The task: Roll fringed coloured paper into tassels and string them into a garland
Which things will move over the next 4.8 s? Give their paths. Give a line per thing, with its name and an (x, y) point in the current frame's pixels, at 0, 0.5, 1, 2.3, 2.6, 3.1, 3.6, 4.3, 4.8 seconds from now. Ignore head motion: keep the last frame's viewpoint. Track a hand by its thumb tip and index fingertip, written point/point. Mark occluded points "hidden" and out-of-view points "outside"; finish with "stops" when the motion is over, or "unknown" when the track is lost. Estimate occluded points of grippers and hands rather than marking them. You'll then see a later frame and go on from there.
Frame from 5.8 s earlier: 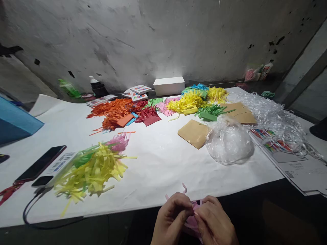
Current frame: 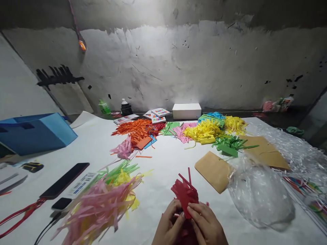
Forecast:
folded stack of red fringed paper: (186, 201) (186, 207) (187, 204) (186, 208) stops
left hand: (186, 213)/(192, 213) (189, 225)/(191, 219) (184, 220)/(189, 218) (187, 220)/(185, 223) (185, 218)/(185, 224) (188, 221)/(186, 226) (186, 221)/(186, 224) (184, 218)/(184, 223) (186, 220)/(187, 228)
right hand: (195, 219)/(186, 210) (190, 222)/(185, 224) (190, 212)/(188, 221) (192, 220)/(189, 227) (190, 220)/(191, 229) (193, 220)/(189, 228) (190, 223)/(190, 230) (197, 222)/(188, 226) (196, 225)/(187, 227)

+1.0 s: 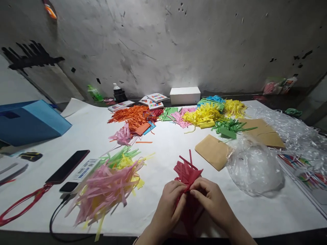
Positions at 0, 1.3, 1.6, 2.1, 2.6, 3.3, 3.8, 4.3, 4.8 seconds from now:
left hand: (186, 194)/(191, 193) (189, 194)/(187, 197) (188, 192)/(187, 197) (190, 195)/(189, 198) (189, 195)/(188, 197) (186, 193)/(186, 196) (188, 194)/(189, 200) (188, 195)/(189, 197) (187, 192)/(188, 196)
right hand: (192, 188)/(190, 194) (194, 194)/(191, 199) (192, 194)/(193, 201) (195, 194)/(191, 200) (192, 196)/(192, 201) (198, 195)/(190, 199) (198, 198)/(189, 200) (194, 197)/(193, 204) (200, 196)/(194, 192)

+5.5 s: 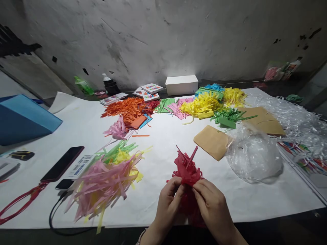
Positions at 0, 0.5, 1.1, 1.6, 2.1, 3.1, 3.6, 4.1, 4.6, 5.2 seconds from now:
folded stack of red fringed paper: (188, 176) (188, 176) (188, 177) (188, 177) (188, 177) (187, 175) (187, 175) (189, 182) (192, 184) (144, 143)
left hand: (185, 185)/(188, 188) (188, 187)/(189, 189) (188, 186)/(190, 190) (188, 186)/(190, 190) (189, 186)/(190, 190) (193, 194)/(191, 185) (185, 191)/(190, 188) (184, 186)/(188, 189) (197, 192)/(203, 190) (123, 129)/(125, 131)
right hand: (196, 188)/(189, 189) (195, 189)/(192, 196) (193, 190)/(193, 193) (194, 190)/(193, 196) (195, 191)/(195, 198) (198, 190)/(195, 192) (196, 189)/(187, 176) (202, 184)/(192, 182) (201, 193)/(195, 186) unknown

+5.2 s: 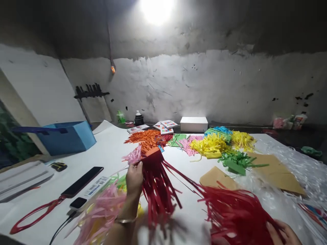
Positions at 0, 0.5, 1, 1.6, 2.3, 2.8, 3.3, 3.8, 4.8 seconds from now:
folded stack of red fringed paper: (156, 174) (167, 142) (178, 154) stops
red fringed paper sheets: hidden hidden (213, 223) outside (206, 239) (200, 244) (202, 244) outside (199, 243)
red paper tassel: hidden hidden hidden hidden hidden hidden hidden (200, 237) outside
left hand: (145, 158)/(145, 160) (164, 135)/(163, 133) (207, 214)/(218, 215) (204, 213)/(223, 235) (167, 223)/(168, 220) outside outside (190, 224)/(189, 233) outside

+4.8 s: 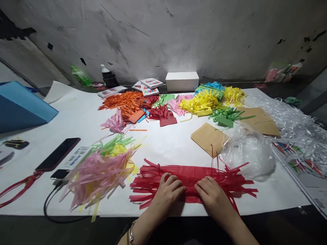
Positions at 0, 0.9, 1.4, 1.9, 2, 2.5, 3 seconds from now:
red paper tassel: (190, 193) (189, 187) (192, 185) (188, 187) (187, 185) (191, 184) (190, 184)
left hand: (184, 190)/(187, 190) (186, 182)/(187, 187) (180, 181)/(180, 185) (185, 184)/(185, 188) (184, 183)/(185, 186) (181, 183)/(182, 185) (187, 184)/(185, 188)
right hand: (201, 189)/(193, 189) (193, 185)/(190, 188) (203, 180)/(202, 185) (191, 186)/(191, 189) (190, 184)/(190, 189) (202, 184)/(199, 187) (195, 186)/(193, 188)

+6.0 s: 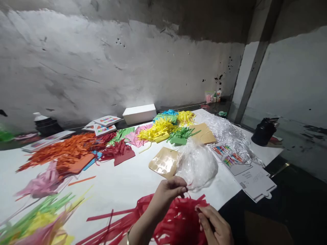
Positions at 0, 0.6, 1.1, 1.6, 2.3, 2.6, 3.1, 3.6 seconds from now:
red fringed paper sheets: (171, 216) (171, 216) (171, 216) (171, 216) (171, 216) (159, 216) (164, 215) (162, 218)
red paper tassel: (198, 212) (158, 240) outside outside outside (41, 221) (33, 230) (33, 230)
left hand: (188, 187)/(187, 187) (148, 240)/(149, 233) outside outside outside outside (144, 237)/(151, 231) (140, 240)/(148, 235)
right hand: (200, 216)/(194, 212) (157, 241)/outside outside outside outside outside/(137, 236) (162, 234)/(164, 218) (164, 235)/(154, 224)

